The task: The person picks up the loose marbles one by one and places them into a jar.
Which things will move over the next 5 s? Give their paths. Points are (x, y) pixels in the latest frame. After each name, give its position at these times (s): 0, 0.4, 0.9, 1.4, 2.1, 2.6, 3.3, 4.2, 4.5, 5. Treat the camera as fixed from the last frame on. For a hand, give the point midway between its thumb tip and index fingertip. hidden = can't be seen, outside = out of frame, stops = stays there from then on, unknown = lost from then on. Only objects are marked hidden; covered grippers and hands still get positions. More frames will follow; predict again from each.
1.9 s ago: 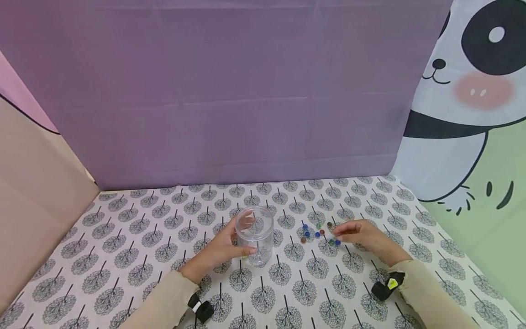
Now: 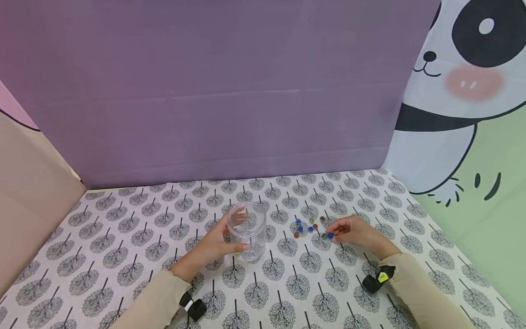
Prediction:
blue marble: (330, 236) (330, 235) (330, 232) (331, 228) (325, 227) (314, 226) (306, 224) (298, 218) (296, 217) (290, 215)
right hand: (320, 235) (320, 235) (321, 231) (321, 227) (315, 226) (305, 225) (297, 224) (290, 217) (287, 217) (281, 215)

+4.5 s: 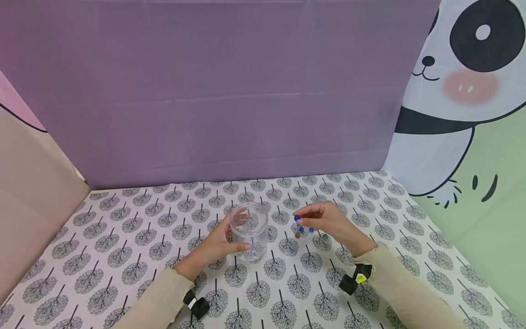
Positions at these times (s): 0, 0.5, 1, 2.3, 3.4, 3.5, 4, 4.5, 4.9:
blue marble: (297, 218) (291, 216) (285, 214) (276, 212) (267, 212) (265, 212) (263, 214) (263, 216) (252, 226)
right hand: (288, 217) (283, 215) (277, 214) (268, 212) (259, 212) (258, 213) stops

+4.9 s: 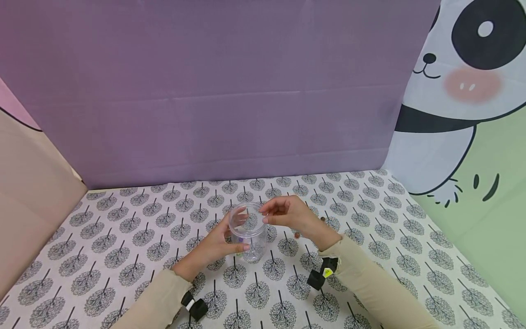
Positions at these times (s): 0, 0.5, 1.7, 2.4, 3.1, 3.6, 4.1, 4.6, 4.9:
blue marble: (251, 226) (237, 239) stops
right hand: (256, 216) (262, 215) (295, 216) (307, 220) (311, 228) (314, 231) (317, 233) (314, 236) (313, 236)

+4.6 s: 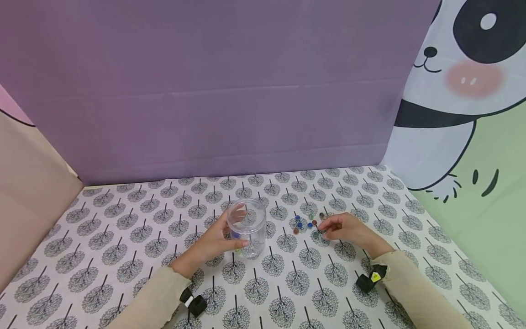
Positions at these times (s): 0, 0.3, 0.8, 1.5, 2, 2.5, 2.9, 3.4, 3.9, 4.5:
green marble: (323, 233) (322, 234) (318, 235) (316, 235) (316, 235) (316, 235) (316, 233) (314, 230) (309, 226) (302, 221)
right hand: (313, 232) (311, 232) (308, 233) (307, 233) (306, 234) (306, 234) (307, 232) (304, 230) (299, 227) (292, 221)

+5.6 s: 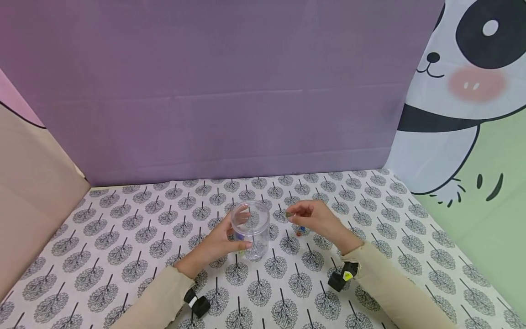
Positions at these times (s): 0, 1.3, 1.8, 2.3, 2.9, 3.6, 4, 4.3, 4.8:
green marble: (288, 215) (276, 205) (269, 206) (263, 209) (262, 211) (245, 254) stops
right hand: (280, 215) (268, 205) (261, 207) (256, 210) (255, 212) (256, 210) (260, 208) (265, 209) (270, 212)

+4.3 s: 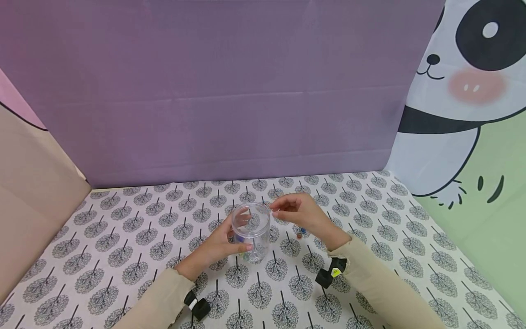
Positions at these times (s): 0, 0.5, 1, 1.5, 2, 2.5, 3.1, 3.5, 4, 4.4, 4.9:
right hand: (265, 211) (271, 214) (275, 216) (285, 214) (296, 213) (303, 212) (307, 212) (309, 211) (311, 213) stops

